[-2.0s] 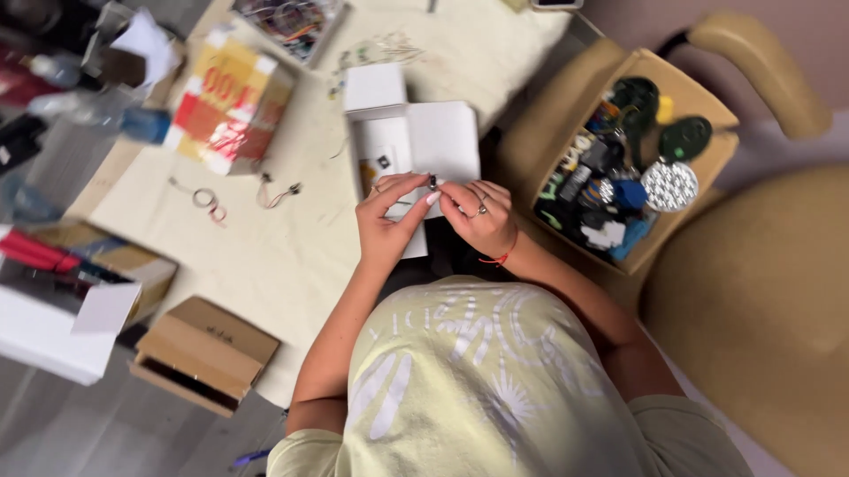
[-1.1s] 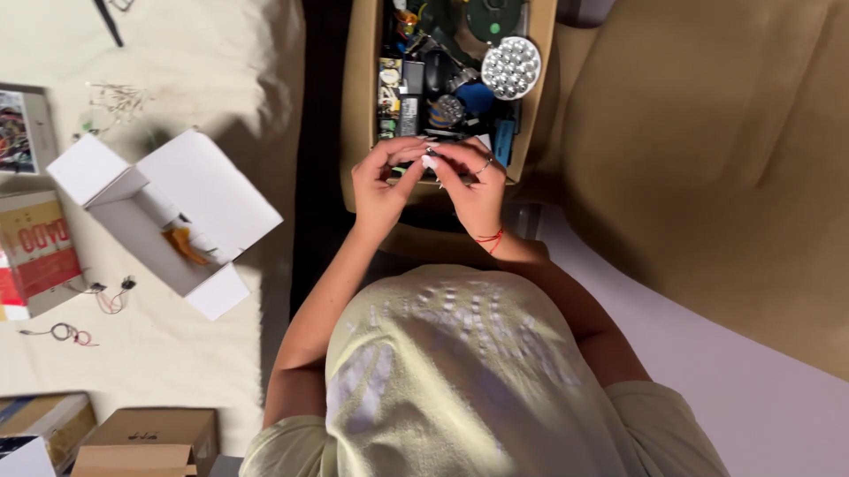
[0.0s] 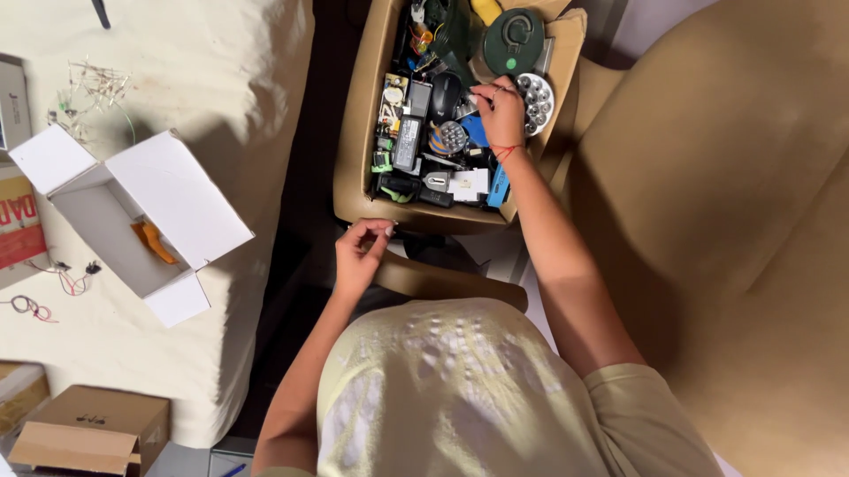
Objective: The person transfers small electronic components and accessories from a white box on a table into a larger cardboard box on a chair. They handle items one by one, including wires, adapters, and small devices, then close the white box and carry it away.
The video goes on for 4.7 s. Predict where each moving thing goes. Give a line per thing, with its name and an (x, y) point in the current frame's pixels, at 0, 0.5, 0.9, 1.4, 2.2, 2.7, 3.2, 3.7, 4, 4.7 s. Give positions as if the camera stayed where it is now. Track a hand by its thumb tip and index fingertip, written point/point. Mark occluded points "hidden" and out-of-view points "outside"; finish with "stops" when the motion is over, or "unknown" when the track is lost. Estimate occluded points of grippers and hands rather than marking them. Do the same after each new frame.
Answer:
orange flex cable strip: (153, 241) (153, 241) (153, 241) (153, 241) (153, 241) (153, 241) (153, 241) (153, 241) (153, 241) (146, 225)
small narrow circuit board: (185, 253) (185, 253) (185, 253) (185, 253) (185, 253) hidden hidden hidden (147, 243) (134, 252)
left hand: (389, 230)/(392, 227) (369, 232)/(371, 227) (271, 258)/(273, 254) (134, 295)/(125, 281) (170, 278)/(108, 256) (201, 284)/(116, 252) (201, 282)/(118, 251) (202, 282)/(122, 250) (180, 283)/(99, 263) (117, 268)/(112, 267)
right hand: (475, 94)/(471, 86) (471, 109)/(469, 101) (329, 138)/(322, 131) (148, 217)/(132, 205) (189, 206)/(184, 206) (224, 231)/(222, 224) (171, 240)/(174, 226) (192, 228)/(186, 219) (161, 245)/(149, 236) (132, 242)/(137, 208)

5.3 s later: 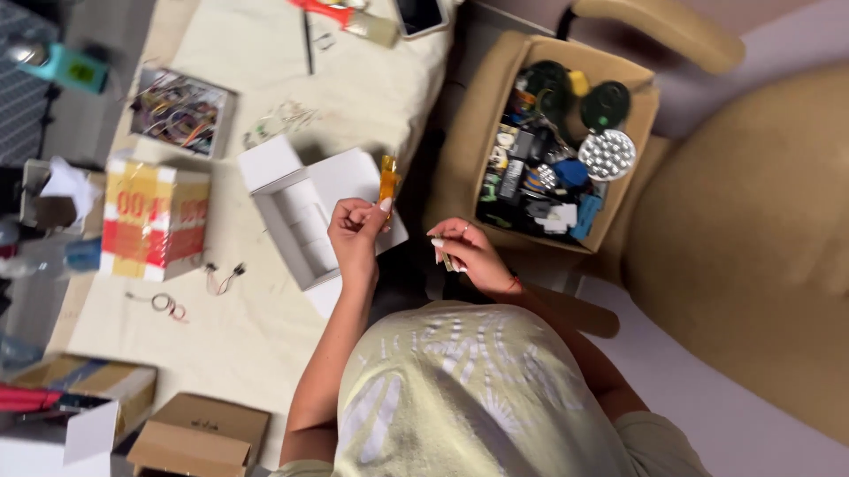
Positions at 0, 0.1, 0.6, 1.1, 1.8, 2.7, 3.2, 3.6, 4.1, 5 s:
orange flex cable strip: (387, 180) (423, 176) (553, 155) (550, 107) hidden hidden hidden hidden hidden hidden
small narrow circuit board: (446, 258) (465, 267) (555, 289) (602, 286) (600, 257) (598, 252) (586, 241) (564, 220) (582, 172) (572, 129)
left hand: (385, 203)/(368, 207) (414, 194)/(398, 197) (528, 175)/(516, 169) (529, 121)/(516, 123) (502, 103)/(501, 99) (502, 96)/(506, 94) (570, 201)/(573, 198) (562, 204)/(569, 202) (558, 203)/(556, 193) (544, 197)/(535, 193)
right hand: (437, 242)/(432, 233) (459, 249)/(453, 240) (555, 267)/(551, 255) (604, 268)/(599, 257) (601, 235)/(597, 230) (599, 231)/(595, 228) (598, 223)/(595, 216) (584, 204)/(587, 197) (599, 167)/(603, 163) (573, 133)/(576, 136)

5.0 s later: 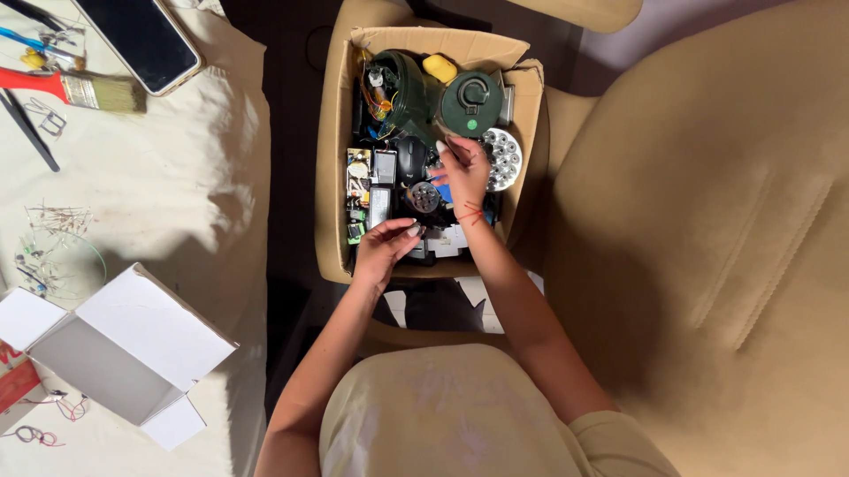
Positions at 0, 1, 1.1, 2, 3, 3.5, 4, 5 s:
white cardboard box with label: (106, 364) (106, 364) (106, 364) (106, 364) (150, 426) (117, 441) (120, 440) (130, 434)
left hand: (418, 230)/(412, 221) (409, 233)/(409, 231) (404, 235)/(407, 235) (175, 406)/(174, 404) (116, 449)/(110, 452) outside (186, 445)/(143, 447) (151, 465)/(85, 473)
right hand: (440, 143)/(449, 141) (444, 129)/(441, 136) (440, 127)/(434, 130) (322, 264)/(316, 251) (198, 397)/(204, 392) (154, 376)/(148, 357) (166, 433)/(110, 410) (156, 406)/(92, 363)

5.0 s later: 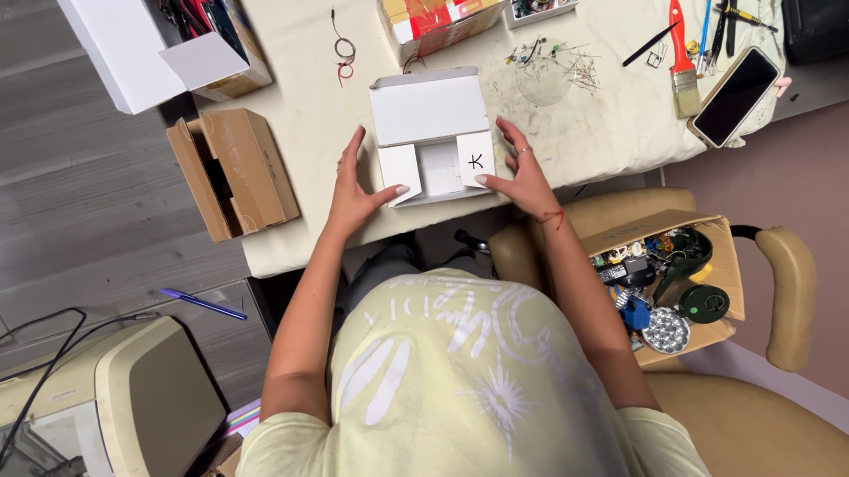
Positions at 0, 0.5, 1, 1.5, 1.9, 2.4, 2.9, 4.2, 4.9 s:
white cardboard box with label: (436, 164) (441, 169) (438, 167) (439, 165) (438, 165) (442, 174) (406, 289) outside outside
left hand: (407, 190)/(360, 127) (395, 186)/(396, 161) (410, 210)/(401, 161) (410, 204)/(414, 169) (413, 200)/(400, 151) (414, 221)/(385, 151) (402, 359)/(340, 327) outside outside
right hand: (476, 181)/(500, 120) (487, 162)/(487, 144) (475, 202)/(474, 159) (473, 193)/(470, 162) (471, 187)/(472, 157) (477, 189)/(511, 157) (452, 275)/(452, 232) outside outside

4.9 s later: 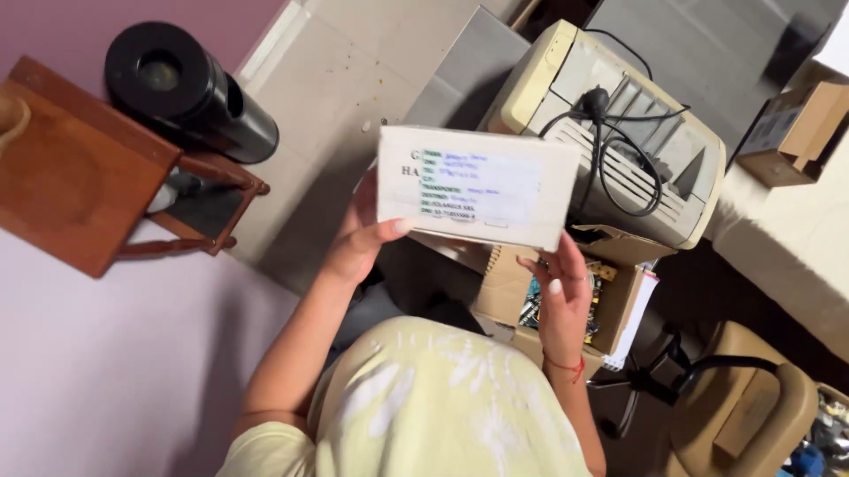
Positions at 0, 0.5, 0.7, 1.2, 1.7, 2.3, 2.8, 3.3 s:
white cardboard box with label: (475, 188) (390, 123) (331, 76) outside outside outside outside outside
left hand: (416, 225)/(405, 152) (326, 153)/(321, 86) (255, 98)/(255, 30) outside outside outside outside outside
right hand: (554, 281)/(562, 233) (476, 184)/(485, 139) (408, 140)/(427, 102) (362, 44)/(377, 30) outside outside outside outside/(711, 2)

